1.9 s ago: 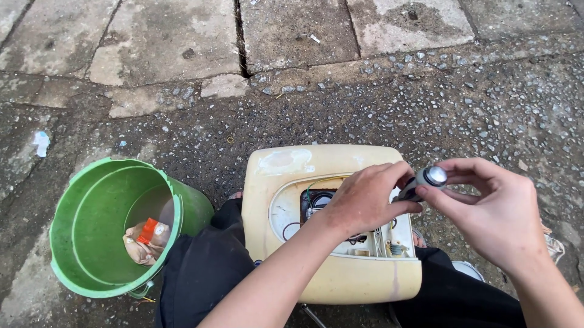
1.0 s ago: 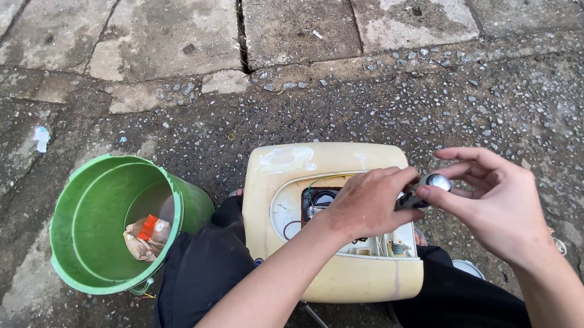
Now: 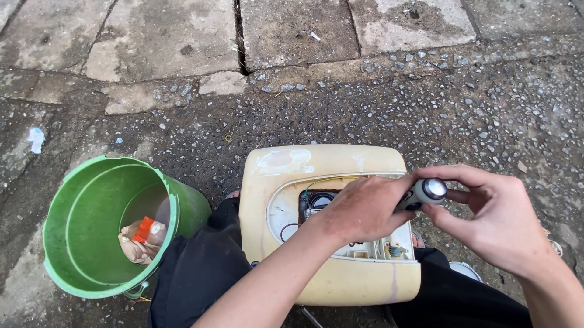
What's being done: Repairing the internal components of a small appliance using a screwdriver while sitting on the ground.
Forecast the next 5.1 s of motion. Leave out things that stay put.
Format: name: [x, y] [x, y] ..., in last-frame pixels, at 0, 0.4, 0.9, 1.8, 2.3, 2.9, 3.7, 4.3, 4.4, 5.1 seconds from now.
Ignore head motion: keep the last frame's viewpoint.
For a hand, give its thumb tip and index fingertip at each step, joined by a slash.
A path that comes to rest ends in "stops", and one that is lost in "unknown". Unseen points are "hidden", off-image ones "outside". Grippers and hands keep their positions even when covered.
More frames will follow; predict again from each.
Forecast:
gray-handled screwdriver with metal cap: [413, 198] [413, 197] [414, 201] [399, 189] [403, 185] [395, 183] [377, 178] [370, 183] [368, 181] [367, 174]
left hand: [409, 214]/[417, 189] [407, 214]/[410, 193] [399, 216]/[407, 197] [408, 201]/[403, 178] [413, 198]/[404, 173] [419, 190]/[393, 173] [382, 168]/[386, 157] [384, 153]/[362, 157] [376, 145]/[358, 154] [347, 137]/[338, 152]
right hand: [429, 214]/[419, 176] [436, 214]/[422, 178] [426, 217]/[414, 182] [408, 226]/[413, 225] [388, 229]/[391, 228] [386, 224]/[394, 236] [384, 227]/[391, 227] [387, 227]/[393, 225] [390, 225]/[395, 223] outside

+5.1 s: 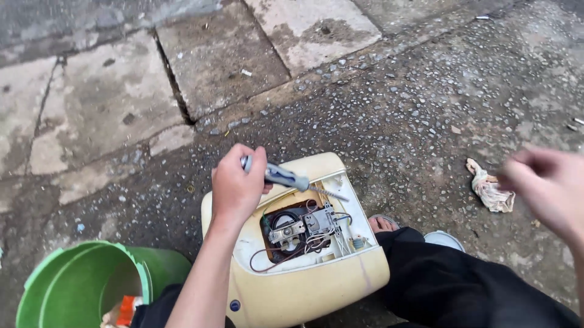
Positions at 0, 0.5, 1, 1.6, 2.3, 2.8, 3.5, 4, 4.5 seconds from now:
gray-handled screwdriver with metal cap: [290, 179] [305, 197] [304, 198] [316, 198] [316, 201] [320, 199] [345, 182] [364, 170] [365, 175]
left hand: [261, 153]/[260, 168] [287, 174]/[282, 186] [282, 175]/[276, 186] [297, 183]/[287, 179] [295, 185]/[288, 182] [307, 201]/[306, 175] [384, 179]/[365, 171] [375, 171]/[349, 171] [373, 165]/[346, 174]
right hand: [509, 171]/[500, 177] [348, 198]/[355, 195] [450, 323]/[456, 327] [442, 325]/outside [437, 313]/[435, 319] [459, 303]/[459, 299] [379, 223]/[382, 202] [361, 187]/[366, 194] [359, 189]/[363, 183]

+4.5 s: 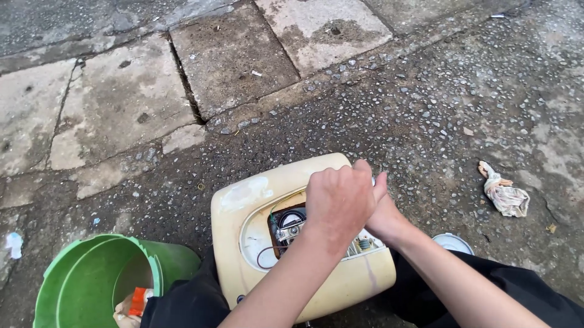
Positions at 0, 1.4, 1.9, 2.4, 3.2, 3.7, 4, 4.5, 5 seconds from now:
gray-handled screwdriver with metal cap: [372, 183] [352, 176] hidden hidden hidden [361, 190] [355, 198] [356, 189] [349, 187]
left hand: [381, 174]/[354, 182] [360, 173]/[335, 175] [371, 178]/[356, 171] [341, 202]/[339, 208] [368, 204]/[366, 198] [361, 197]/[372, 178] [371, 197]/[352, 184] [362, 196]/[361, 178] [355, 191]/[350, 176]
right hand: [366, 197]/[370, 191] [362, 201]/[345, 185] [363, 204]/[336, 185] [386, 176]/[379, 149] [380, 201]/[369, 184] [362, 210]/[364, 192] [358, 211]/[355, 193] [356, 205]/[356, 183] [361, 207]/[352, 187]

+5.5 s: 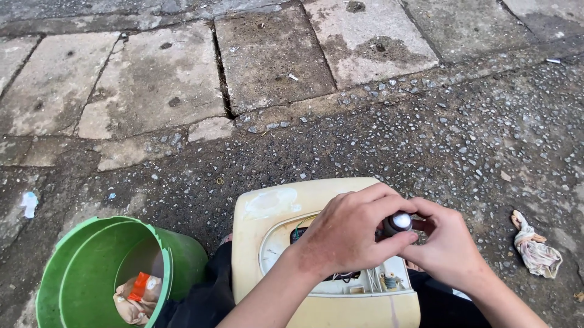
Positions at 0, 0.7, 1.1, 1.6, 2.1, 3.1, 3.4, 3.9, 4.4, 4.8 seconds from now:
gray-handled screwdriver with metal cap: [396, 225] [397, 222] [401, 225] [406, 234] [406, 230] [403, 228] [401, 224] [400, 222] [396, 222] [397, 228]
left hand: [406, 239]/[412, 216] [402, 239]/[402, 215] [399, 240]/[414, 219] [413, 249]/[408, 223] [409, 241]/[422, 220] [401, 240]/[414, 214] [404, 240]/[402, 213] [394, 234]/[410, 211] [395, 237]/[399, 215] [409, 242]/[392, 220]
right hand: [400, 247]/[393, 221] [393, 245]/[391, 219] [396, 248]/[392, 222] [393, 257]/[394, 236] [390, 253]/[389, 229] [396, 249]/[393, 231] [400, 248]/[395, 215] [396, 247]/[389, 227] [390, 245]/[387, 224] [396, 249]/[390, 231]

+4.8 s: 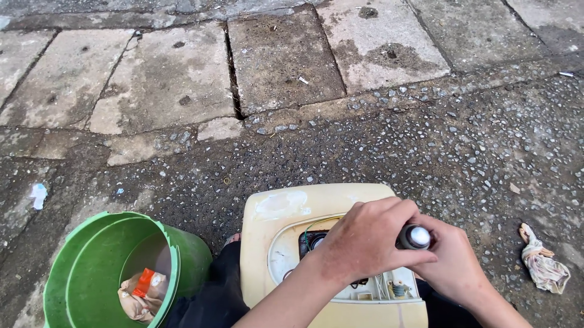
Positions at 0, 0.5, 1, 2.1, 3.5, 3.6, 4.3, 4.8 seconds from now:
gray-handled screwdriver with metal cap: [412, 239] [407, 238] [394, 242] [385, 220] [372, 223] [375, 222] [388, 223] [400, 225]
left hand: [429, 255]/[412, 231] [422, 253]/[411, 228] [391, 258]/[386, 253] [394, 234]/[394, 230] [388, 235]/[385, 234] [389, 234]/[387, 235] [403, 230]/[383, 239] [402, 232]/[379, 235]
right hand: [408, 260]/[403, 241] [404, 260]/[401, 250] [396, 265]/[392, 258] [383, 259]/[391, 261] [500, 311]/[498, 324] [448, 289]/[450, 294] outside [403, 229]/[425, 211]

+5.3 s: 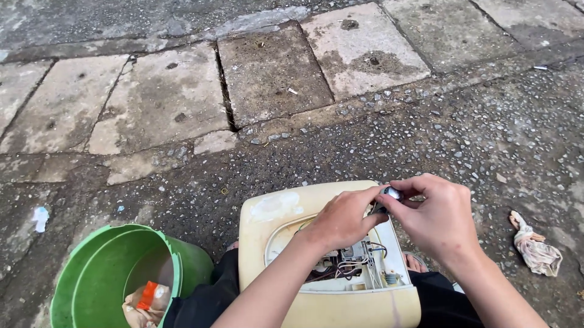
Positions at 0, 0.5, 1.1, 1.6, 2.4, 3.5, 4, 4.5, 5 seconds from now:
left hand: [387, 218]/[385, 188] [395, 217]/[379, 209] [383, 218]/[381, 210] [372, 224]/[372, 216] [378, 221]/[368, 211] [381, 209]/[371, 204] [377, 209]/[368, 208] [376, 213]/[371, 209] [370, 216]/[375, 207]
right hand: [388, 202]/[395, 184] [385, 206]/[399, 188] [381, 209]/[385, 189] [378, 220]/[374, 188] [373, 204]/[381, 189] [375, 194]/[390, 181] [370, 198]/[388, 181] [376, 207]/[376, 181] [378, 209]/[369, 178]

